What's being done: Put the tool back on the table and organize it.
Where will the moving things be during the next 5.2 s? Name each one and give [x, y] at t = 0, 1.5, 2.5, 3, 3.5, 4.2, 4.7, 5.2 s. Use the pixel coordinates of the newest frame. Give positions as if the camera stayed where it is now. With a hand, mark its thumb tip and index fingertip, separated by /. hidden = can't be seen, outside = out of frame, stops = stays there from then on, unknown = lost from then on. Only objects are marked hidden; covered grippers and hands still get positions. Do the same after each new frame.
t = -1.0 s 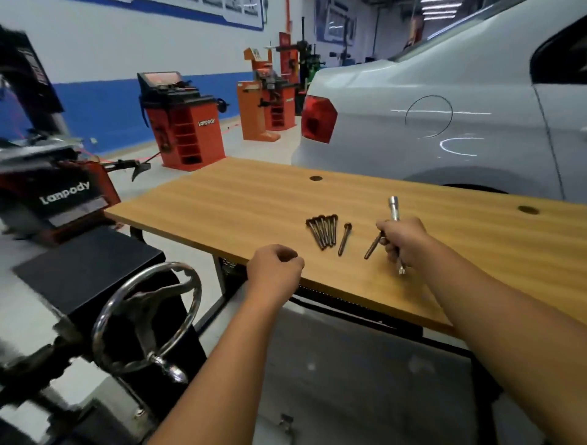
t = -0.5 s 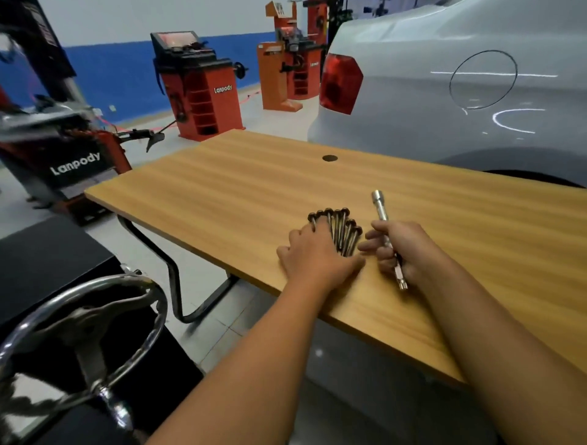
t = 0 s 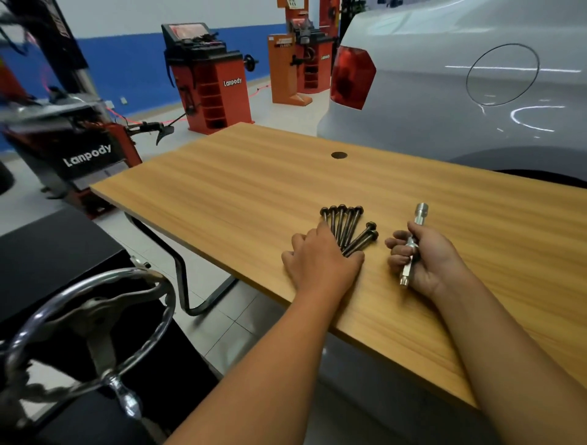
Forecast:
chrome extension bar: [418, 223] [351, 256] [374, 255] hidden hidden [368, 268] stops
chrome bit socket: [407, 267] [374, 253] [386, 261] [383, 271] stops
red-handled ratchet wrench: hidden hidden hidden hidden hidden [148, 254] [473, 287] [443, 291]
left hand: [363, 249]/[328, 230] [353, 265]/[330, 256] [387, 269]/[371, 263] [278, 279]/[263, 263] unknown
right hand: [407, 224]/[397, 234] [365, 258]/[374, 254] [395, 238]/[398, 246] [333, 222]/[342, 221] unknown

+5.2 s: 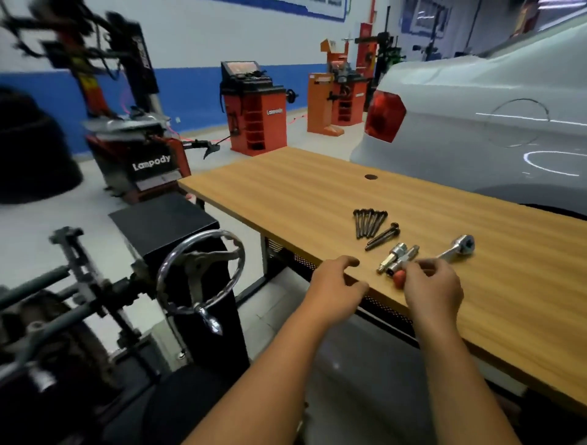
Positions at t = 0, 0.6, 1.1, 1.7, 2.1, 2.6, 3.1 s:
red-handled ratchet wrench: [436, 261] hidden hidden hidden hidden [404, 194] hidden
engine cylinder head: outside outside outside outside outside [256, 132] [309, 165]
left hand: [367, 280]/[360, 258] outside outside outside outside [158, 157]/[146, 152] [245, 183]/[246, 182]
right hand: [408, 259]/[412, 260] outside outside outside [96, 135]/[99, 133] [328, 126]/[334, 125] [352, 154]/[355, 157]

